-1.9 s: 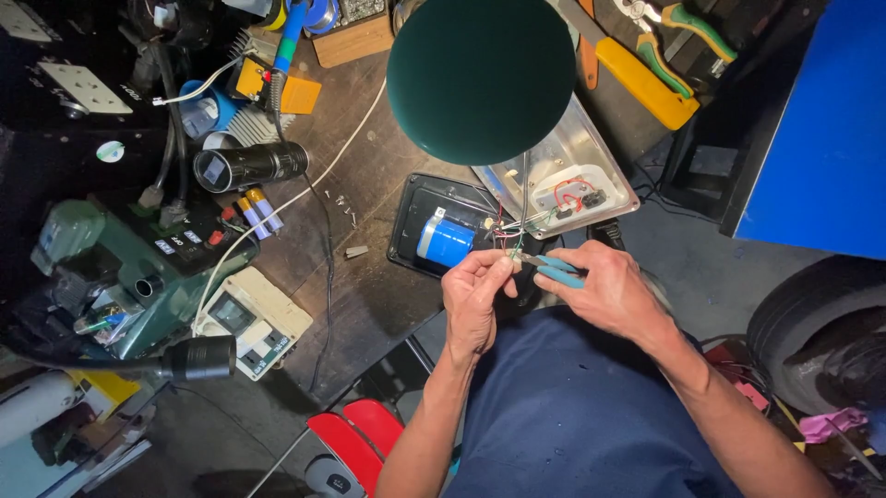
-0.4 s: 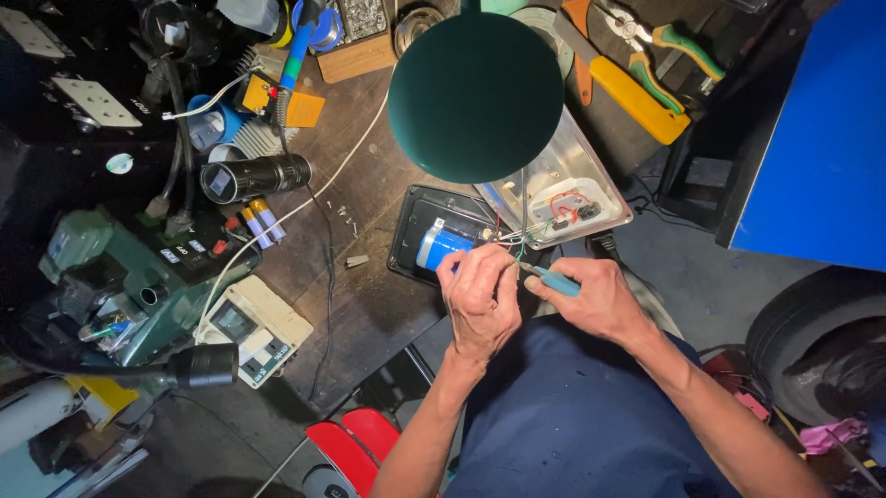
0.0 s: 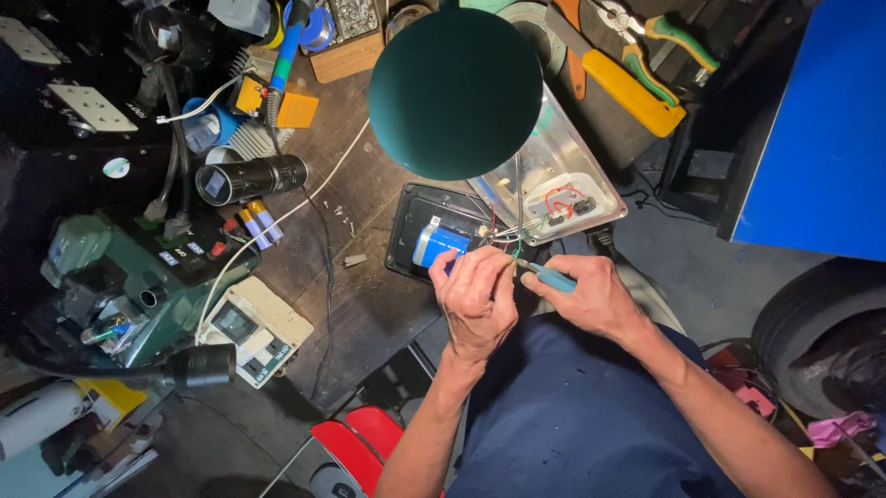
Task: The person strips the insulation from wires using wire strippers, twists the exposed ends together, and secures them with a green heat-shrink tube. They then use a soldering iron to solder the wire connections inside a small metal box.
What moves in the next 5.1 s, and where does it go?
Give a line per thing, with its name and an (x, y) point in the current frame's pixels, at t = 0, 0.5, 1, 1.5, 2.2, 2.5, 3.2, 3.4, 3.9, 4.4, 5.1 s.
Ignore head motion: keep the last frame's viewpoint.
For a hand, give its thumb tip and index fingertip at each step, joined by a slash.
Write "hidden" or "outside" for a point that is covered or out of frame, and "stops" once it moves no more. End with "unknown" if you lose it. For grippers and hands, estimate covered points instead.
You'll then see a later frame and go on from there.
blue-handled wire cutters: (548, 275) (673, 297) (609, 287) (579, 261) (573, 259) (571, 264) (607, 210) (609, 203) (561, 239) (557, 233) (553, 233)
bundle of thin wires: (512, 245) (508, 245) (512, 241) (527, 243) (527, 248) (532, 247) (540, 231) (541, 231) (533, 225) (531, 221) (526, 213)
left hand: (514, 260)/(515, 264) (593, 326)/(599, 322) (504, 251)/(487, 230) (521, 248)/(517, 228) (519, 247)/(521, 230) (519, 240)/(521, 227) (548, 241)/(542, 225) (539, 233)/(538, 228) (525, 216)/(529, 212) (523, 217)/(527, 217) (519, 202)/(521, 214)
right hand: (526, 278)/(546, 289) (641, 302)/(643, 302) (591, 287)/(609, 275) (590, 261)/(601, 246) (543, 248)/(553, 244) (534, 257)/(557, 249) (554, 223)/(568, 231) (556, 216)/(577, 215) (541, 247)/(557, 225) (542, 238)/(557, 220) (537, 237)/(556, 241)

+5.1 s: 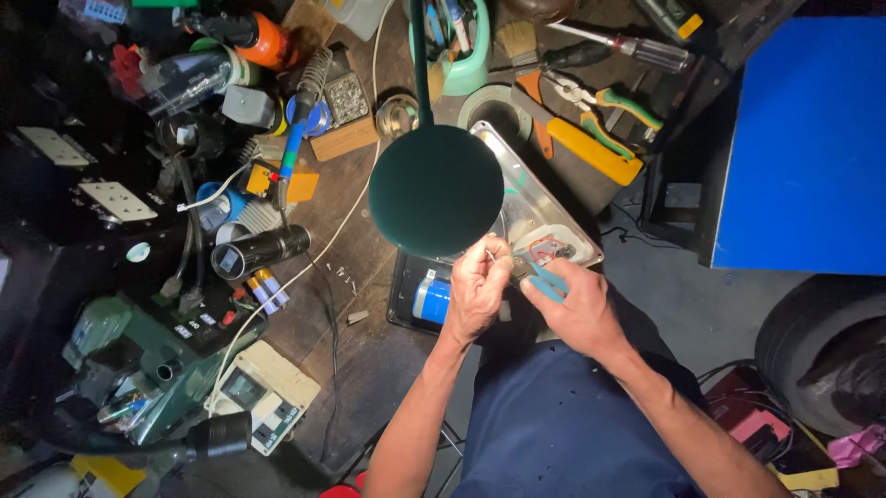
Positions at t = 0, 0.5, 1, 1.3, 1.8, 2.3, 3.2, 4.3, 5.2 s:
blue-handled wire cutters: (541, 278) (537, 266) (539, 253) (727, 169) (688, 153) (567, 154) hidden hidden (572, 151)
green heat-shrink tube: (515, 185) (515, 185) hidden hidden hidden hidden hidden (495, 256) hidden
bundle of thin wires: (514, 263) (507, 264) (504, 273) (497, 276) (492, 279) (483, 281) (481, 286) (486, 288) (501, 294)
left hand: (506, 254)/(509, 265) (497, 242)/(500, 259) (502, 250)/(505, 234) (485, 255)/(492, 244) (483, 252)/(480, 284) (474, 261)/(476, 259) (452, 273)/(459, 258) (464, 281)/(469, 265) (492, 226)/(495, 227)
right hand: (527, 283)/(545, 285) (524, 272)/(541, 264) (523, 264)/(531, 250) (681, 246)/(675, 236) (665, 162)/(701, 146) (548, 167)/(568, 132) (499, 209)/(499, 207) (503, 263)/(497, 263) (559, 249)/(559, 253)

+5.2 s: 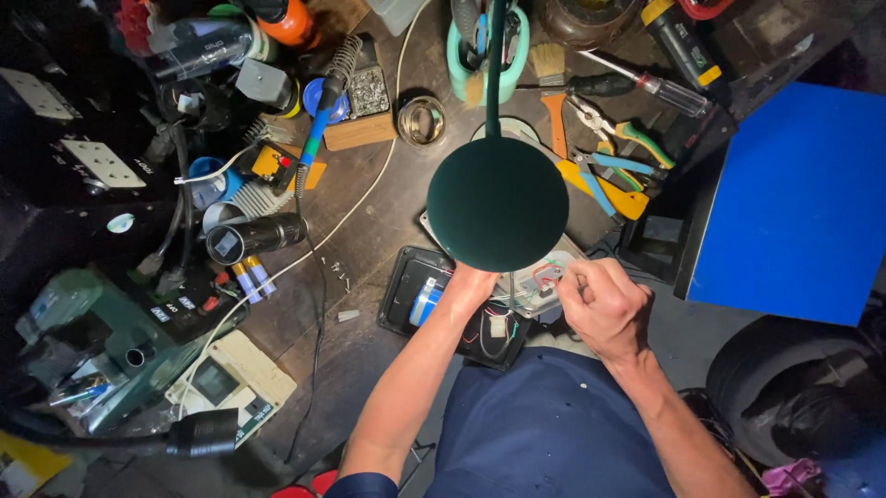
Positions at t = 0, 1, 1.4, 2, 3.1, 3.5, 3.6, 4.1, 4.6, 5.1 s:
bundle of thin wires: (504, 311) (504, 311) (504, 311) (504, 311) (533, 313) (532, 314) (533, 314) (536, 307) (532, 307) (527, 312)
left hand: (503, 238)/(504, 239) (374, 359)/(369, 352) (438, 392)/(430, 387) (475, 332)/(463, 310) (516, 315)/(525, 313) (517, 311)/(520, 314) (523, 309)/(524, 309) (529, 306)/(529, 305) (530, 309)/(525, 307) (524, 309)/(520, 309)
right hand: (571, 269)/(571, 273) (404, 233)/(406, 238) (460, 404)/(442, 372) (552, 351)/(549, 346) (533, 316)/(533, 318) (538, 322)/(535, 325) (548, 317)/(545, 319) (548, 314)/(555, 301) (534, 312)/(534, 308) (542, 313)/(551, 302)

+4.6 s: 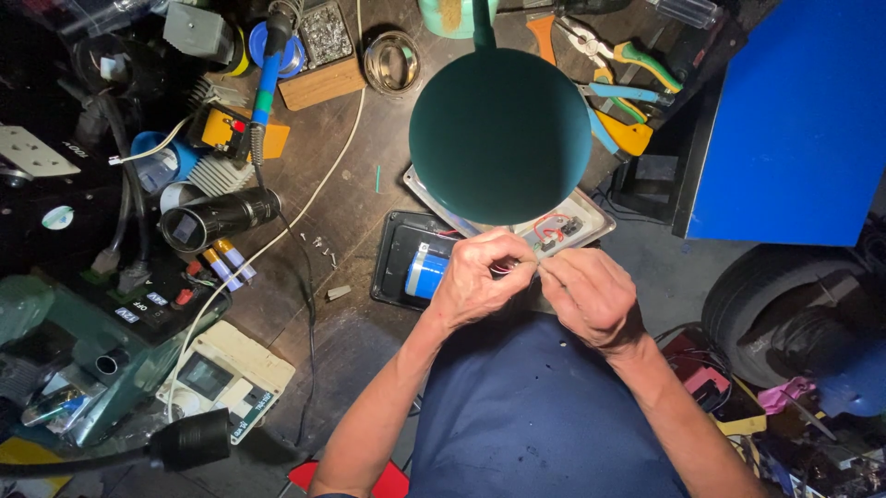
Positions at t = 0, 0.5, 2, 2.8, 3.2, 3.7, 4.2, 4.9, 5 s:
right hand: (543, 268)/(543, 264) (550, 268)/(559, 255) (540, 270)/(553, 290) (536, 265)/(534, 270) (564, 273)/(557, 259) (551, 272)/(552, 265) (560, 270)/(550, 270) (543, 269)/(547, 289) (540, 271)/(541, 287)

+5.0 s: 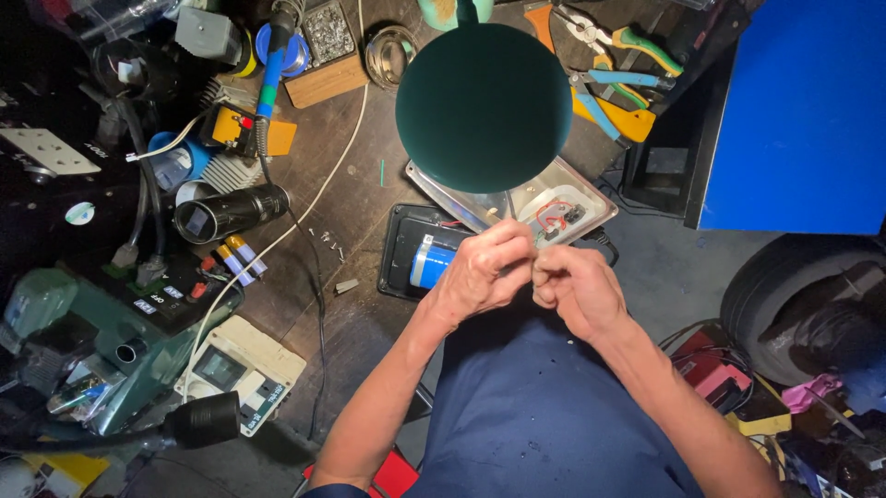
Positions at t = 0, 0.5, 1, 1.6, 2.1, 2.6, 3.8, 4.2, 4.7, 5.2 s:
left hand: (536, 256)/(532, 265) (536, 255)/(528, 263) (530, 254)/(532, 257) (540, 255)/(534, 258) (542, 255)/(536, 258) (536, 255)/(542, 253) (515, 250)/(548, 234) (520, 247)/(552, 224) stops
right hand: (541, 258)/(542, 273) (535, 260)/(539, 258) (563, 260)/(560, 250) (553, 260)/(557, 255) (550, 260)/(557, 253) (542, 254)/(548, 251) (530, 266)/(537, 271) (540, 265)/(552, 255) (541, 261)/(543, 264) (546, 258)/(545, 262)

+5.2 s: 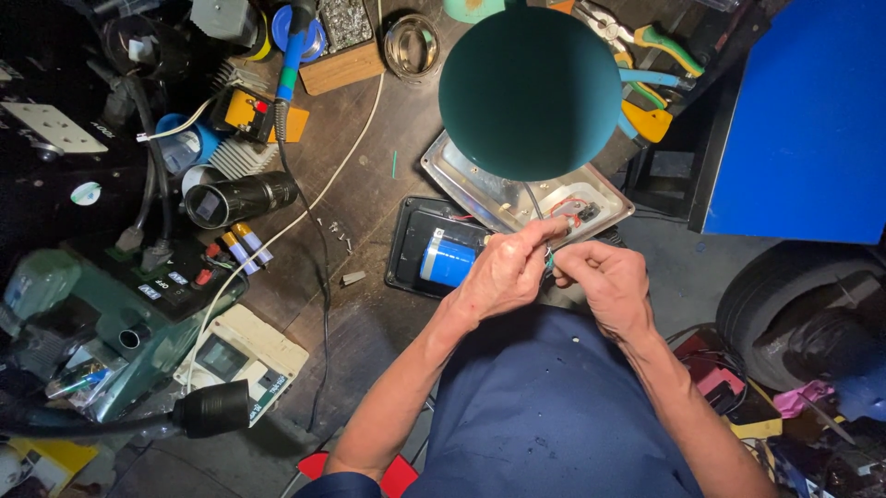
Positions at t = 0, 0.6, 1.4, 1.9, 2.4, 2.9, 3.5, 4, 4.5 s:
left hand: (538, 241)/(573, 219) (540, 240)/(573, 221) (546, 240)/(576, 218) (546, 238)/(575, 218) (558, 254)/(569, 248) (562, 252)/(565, 250) (560, 259)/(562, 260) (538, 273)/(528, 219) (543, 290)/(535, 273)
right hand: (560, 254)/(559, 259) (554, 258)/(553, 257) (561, 252)/(565, 257) (564, 258)/(582, 248) (563, 261)/(566, 260) (572, 254)/(572, 262) (566, 258)/(568, 265) (571, 257)/(572, 261) (569, 254)/(571, 258)

